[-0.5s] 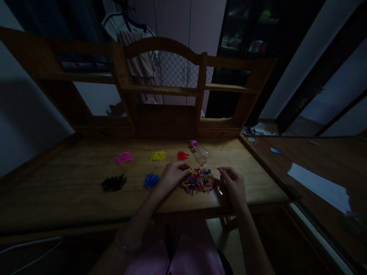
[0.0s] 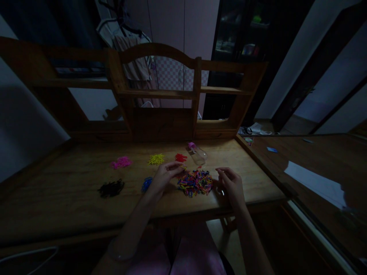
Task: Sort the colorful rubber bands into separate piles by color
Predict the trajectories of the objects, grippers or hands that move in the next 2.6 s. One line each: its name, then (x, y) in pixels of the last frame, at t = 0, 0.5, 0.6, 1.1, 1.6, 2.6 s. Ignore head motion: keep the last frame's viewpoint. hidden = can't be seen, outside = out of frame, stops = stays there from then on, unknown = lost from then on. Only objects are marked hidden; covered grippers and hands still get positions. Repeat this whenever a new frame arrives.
yellow rubber band: (184, 170) (174, 163) (172, 162) hidden hidden hidden

